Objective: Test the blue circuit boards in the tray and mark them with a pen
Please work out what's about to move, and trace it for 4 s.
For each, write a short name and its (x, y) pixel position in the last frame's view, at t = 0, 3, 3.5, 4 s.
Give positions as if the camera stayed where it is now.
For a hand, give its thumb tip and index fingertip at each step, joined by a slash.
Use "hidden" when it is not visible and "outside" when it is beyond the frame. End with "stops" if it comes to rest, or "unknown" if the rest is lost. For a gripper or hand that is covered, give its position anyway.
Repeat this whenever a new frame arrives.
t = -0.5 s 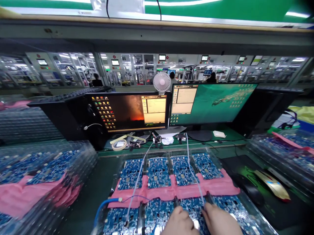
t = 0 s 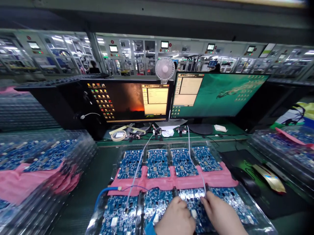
white test cable: (191, 159) (187, 143) stops
left hand: (196, 225)/(188, 225) (191, 215)/(182, 218) outside outside

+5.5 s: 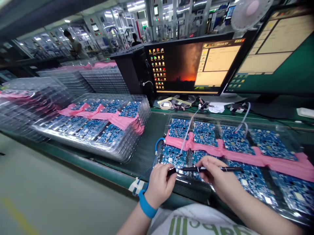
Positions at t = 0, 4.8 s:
left hand: (173, 175)/(174, 169) (243, 181)/(236, 182)

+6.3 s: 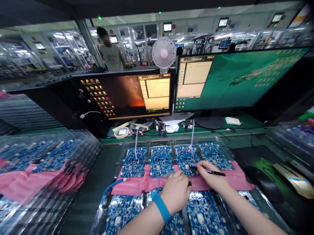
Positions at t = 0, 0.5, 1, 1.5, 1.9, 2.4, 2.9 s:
black marker pen: (209, 172) (219, 175) (216, 177) (211, 189) (201, 177) (198, 176) (197, 174)
black pen cap: (189, 183) (189, 184) (186, 177) (190, 190) (186, 184) (185, 180) (185, 179)
white test cable: (192, 138) (192, 138) (192, 138) (192, 138) (192, 138) (191, 138) (202, 137)
left hand: (191, 188)/(190, 184) (191, 187)/(192, 183) (187, 180)/(189, 178) (192, 195)/(198, 190) (189, 189)/(192, 185) (182, 184)/(186, 178) (183, 183)/(187, 177)
right hand: (198, 165)/(197, 170) (203, 166)/(202, 169) (205, 167)/(202, 175) (195, 180)/(185, 177) (197, 180)/(191, 164) (193, 159)/(195, 161) (212, 147)/(213, 149)

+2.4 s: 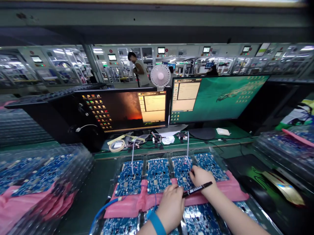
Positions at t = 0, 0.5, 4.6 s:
black pen cap: (184, 195) (184, 193) (163, 218)
white test cable: (188, 150) (198, 148) (205, 166)
left hand: (182, 200)/(186, 192) (183, 198)/(186, 191) (163, 228)/(161, 223)
right hand: (191, 172)/(193, 174) (208, 158)/(209, 161) unknown

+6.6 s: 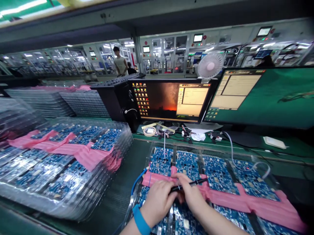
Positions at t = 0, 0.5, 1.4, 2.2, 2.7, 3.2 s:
black marker pen: (190, 184) (181, 191) (169, 193) (282, 230) (280, 227) hidden
black pen cap: (175, 189) (169, 178) (165, 174) (259, 194) (256, 192) hidden
white test cable: (165, 144) (165, 143) (165, 139) (180, 144) (181, 144) (183, 144)
left hand: (175, 193)/(178, 187) (164, 162)/(164, 158) (165, 156)/(163, 159) (192, 162)/(189, 167) (192, 162)/(190, 168) (195, 165)/(192, 168)
right hand: (179, 176)/(173, 180) (170, 182)/(165, 177) (166, 188)/(164, 183) (263, 210)/(252, 195) (259, 207)/(252, 193) unknown

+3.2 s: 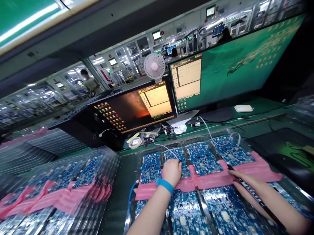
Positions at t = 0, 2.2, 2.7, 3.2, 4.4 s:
black marker pen: hidden hidden hidden (280, 211) (260, 170)
black pen cap: hidden hidden hidden (222, 212) (214, 191)
left hand: (180, 163)/(179, 166) (235, 217)/(228, 221) (229, 206)/(223, 204) (232, 220)/(214, 209) (213, 194)/(217, 192)

